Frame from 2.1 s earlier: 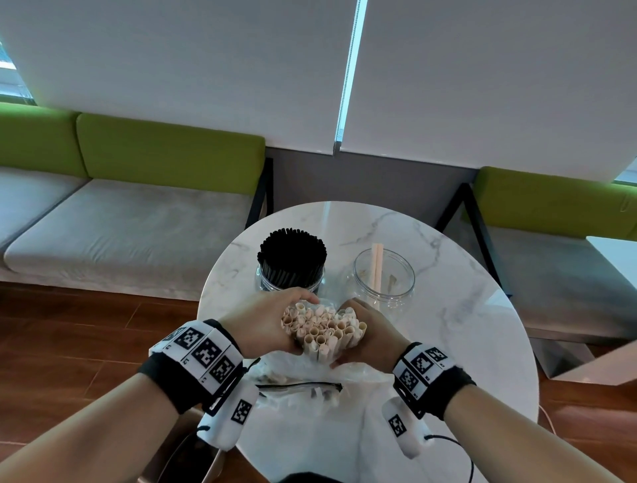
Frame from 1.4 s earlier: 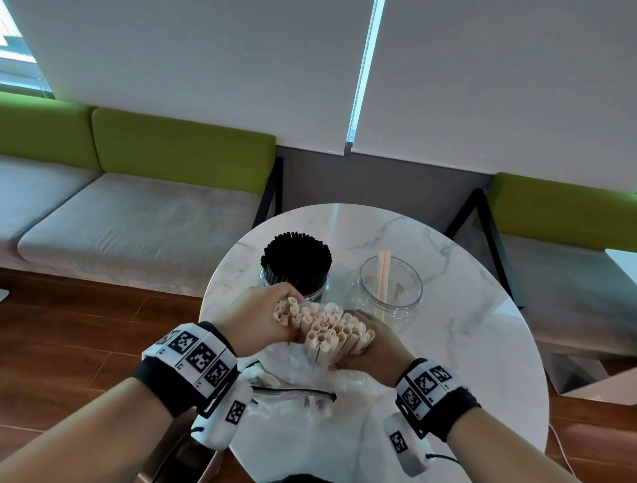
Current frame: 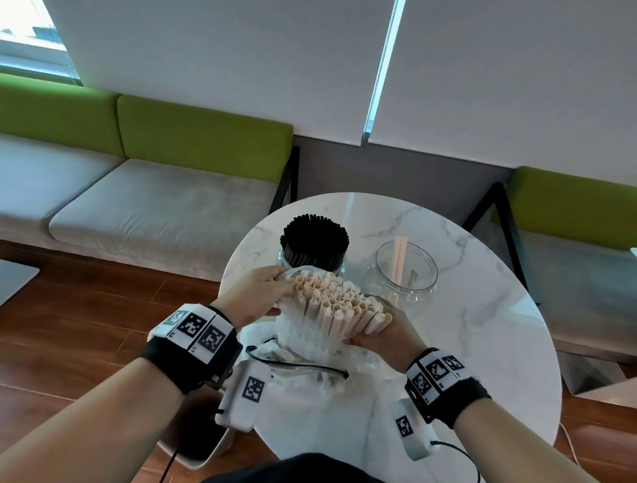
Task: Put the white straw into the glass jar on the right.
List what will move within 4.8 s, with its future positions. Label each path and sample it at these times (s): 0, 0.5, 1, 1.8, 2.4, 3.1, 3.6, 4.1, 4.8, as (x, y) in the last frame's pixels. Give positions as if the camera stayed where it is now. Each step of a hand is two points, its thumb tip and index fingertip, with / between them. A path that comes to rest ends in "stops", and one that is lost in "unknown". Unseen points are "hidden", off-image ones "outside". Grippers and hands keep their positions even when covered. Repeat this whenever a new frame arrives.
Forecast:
bundle of white straws: (333, 304) (333, 319) (330, 330) (335, 307) (359, 314) (349, 309) (345, 312) (344, 305) (352, 304)
clear plastic bag: (309, 344) (306, 351) (314, 362) (355, 348) stops
left hand: (297, 289)/(301, 287) (299, 288)/(306, 285) (304, 380)/(316, 304) (319, 333)/(308, 270) (370, 340)/(361, 283) (362, 343)/(349, 277) (361, 350)/(351, 281) (359, 336)/(355, 272) (358, 315)/(360, 248)
right hand: (342, 346)/(350, 302) (339, 352)/(346, 307) (334, 352)/(344, 314) (346, 343)/(352, 311) (351, 351)/(352, 260) (337, 347)/(330, 293) (333, 355)/(321, 307) (329, 344)/(325, 288) (349, 304)/(358, 280)

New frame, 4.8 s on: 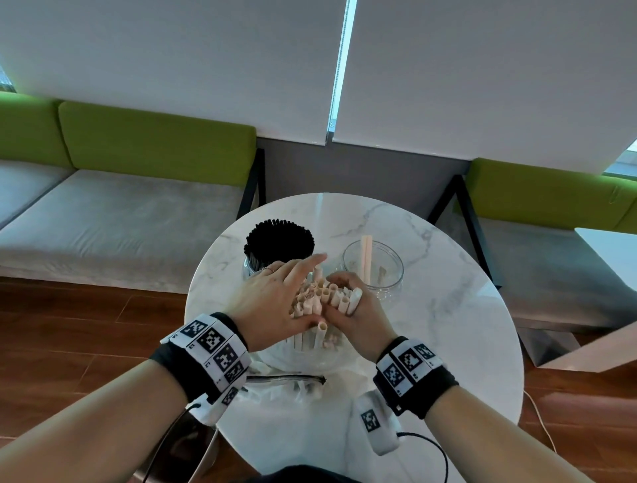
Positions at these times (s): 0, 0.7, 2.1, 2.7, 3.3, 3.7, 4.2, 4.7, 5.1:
bundle of white straws: (320, 309) (324, 310) (320, 328) (327, 330) (332, 338) (332, 339) (333, 341) (333, 325) (333, 319)
clear plastic bag: (309, 359) (309, 359) (307, 361) (327, 367) (338, 370) (330, 370) stops
left hand: (326, 320)/(324, 252) (333, 305)/(330, 273) (337, 322)/(355, 297) (340, 314)/(342, 308) (347, 320)/(348, 314) (345, 316)/(347, 311) (345, 323)/(349, 308) (341, 318)/(339, 278) (341, 305)/(337, 286)
right hand: (318, 309)/(326, 284) (307, 347)/(331, 283) (320, 326)/(320, 302) (360, 365)/(358, 357) (340, 392)/(353, 357) (369, 368)/(367, 343) (323, 337)/(330, 288) (321, 330)/(333, 297) (332, 316)/(338, 298)

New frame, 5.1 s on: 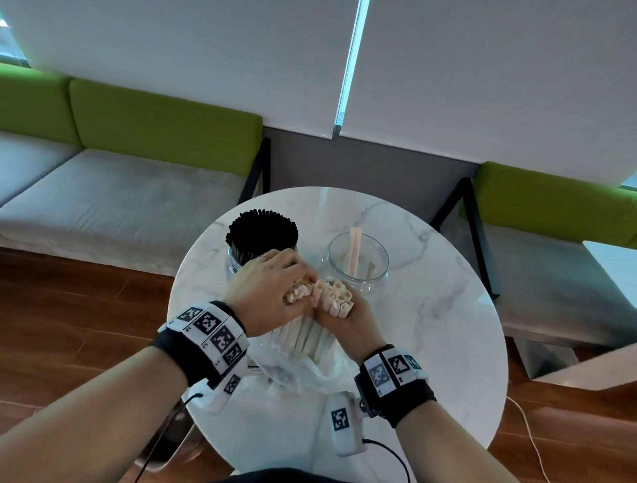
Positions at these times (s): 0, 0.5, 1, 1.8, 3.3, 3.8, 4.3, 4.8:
bundle of white straws: (307, 314) (290, 314) (292, 316) (292, 315) (293, 325) stops
handful of white straws: hidden (326, 314) (325, 312) (392, 220) (341, 255) (351, 258) stops
left hand: (314, 301)/(314, 281) (310, 294)/(310, 280) (312, 290)/(310, 278) (311, 289)/(310, 277) (312, 288)/(309, 277) (310, 288)/(308, 277) stops
right hand: (306, 311)/(315, 294) (306, 302)/(326, 265) (311, 294)/(315, 280) (411, 175)/(423, 161) (339, 227)/(342, 227) (360, 219)/(364, 225) (356, 224)/(360, 224) (348, 236)/(354, 228)

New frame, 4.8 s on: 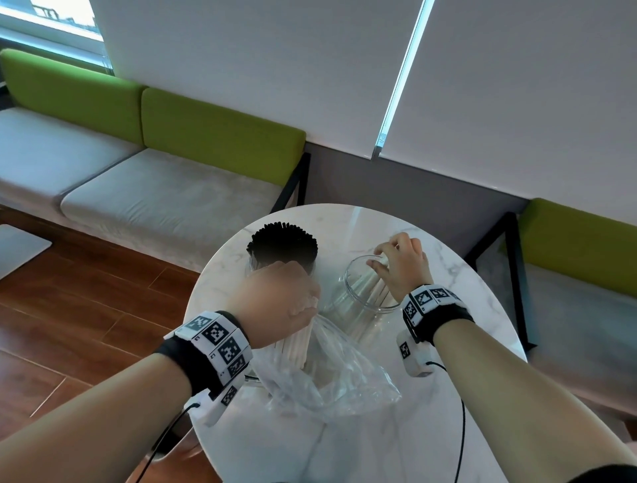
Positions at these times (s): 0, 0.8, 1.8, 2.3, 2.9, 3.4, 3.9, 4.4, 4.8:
bundle of white straws: (293, 345) (302, 325) (281, 333) (286, 336) stops
handful of white straws: hidden hidden (322, 328) (367, 303) (378, 268) (351, 290) hidden hidden hidden
left hand: (316, 310)/(316, 298) (316, 338)/(319, 285) (302, 311)/(301, 301) (303, 309)/(301, 302) (304, 308)/(303, 298) (299, 304)/(304, 299) stops
right hand: (369, 260)/(377, 253) (293, 338)/(324, 289) (301, 318)/(313, 316) (374, 272)/(375, 258) (381, 239)/(396, 227) (355, 261)/(352, 252) (364, 262)/(367, 244) (371, 254)/(385, 230) (364, 248)/(372, 239)

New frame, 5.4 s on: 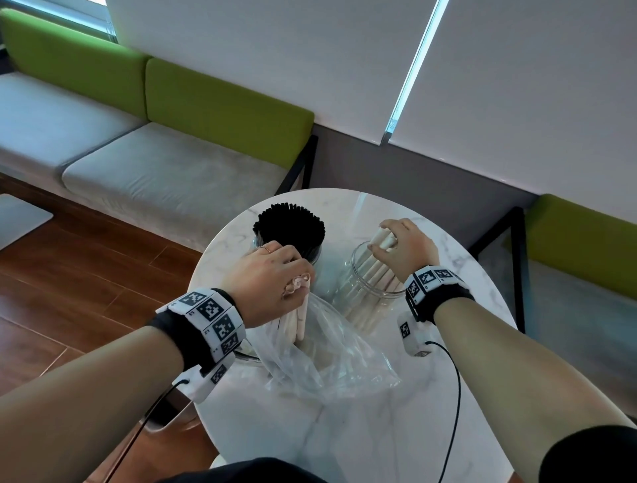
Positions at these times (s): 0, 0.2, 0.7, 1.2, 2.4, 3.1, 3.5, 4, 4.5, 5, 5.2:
bundle of white straws: (293, 318) (293, 318) (293, 321) (291, 322) (283, 314) (277, 307) (278, 307) (270, 311) (266, 319) stops
handful of white straws: hidden hidden hidden hidden hidden (311, 307) (311, 305) (310, 309) (311, 314) (304, 318) (307, 320)
left hand: (305, 286)/(309, 281) (306, 286)/(309, 281) (306, 287)/(311, 282) (307, 289)/(311, 285) (310, 305)/(314, 282) (294, 298)/(309, 269) (295, 294)/(310, 269) (295, 295)/(296, 273) (294, 296)/(298, 288) (294, 296)/(304, 293) (297, 296)/(306, 291)
right hand: (372, 245)/(380, 229) (374, 246)/(384, 234) (381, 256)/(384, 245) (378, 248)/(373, 245) (286, 326)/(310, 274) (297, 313)/(300, 304) (294, 305)/(298, 296) (294, 303)/(304, 293) (294, 305)/(307, 293) (288, 302)/(325, 272) (299, 295)/(324, 273)

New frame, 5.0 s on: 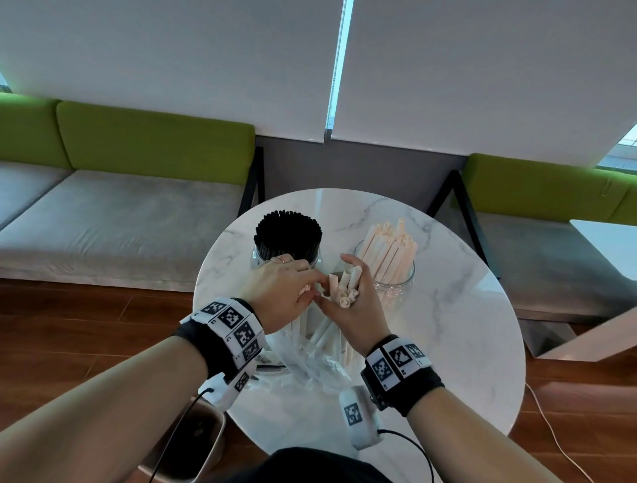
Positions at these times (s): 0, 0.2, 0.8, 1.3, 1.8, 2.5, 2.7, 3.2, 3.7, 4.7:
handful of white straws: (332, 307) (337, 307) (341, 311) (354, 297) (425, 211) (371, 259) hidden hidden hidden hidden
right hand: (314, 297)/(338, 260) (322, 288)/(339, 261) (348, 272)/(349, 257) (370, 252)/(371, 241) (460, 154)/(472, 133) (380, 234)/(376, 222) (377, 245)/(372, 225) (399, 249)/(429, 230) (361, 245)/(383, 220) (364, 232)/(373, 228)

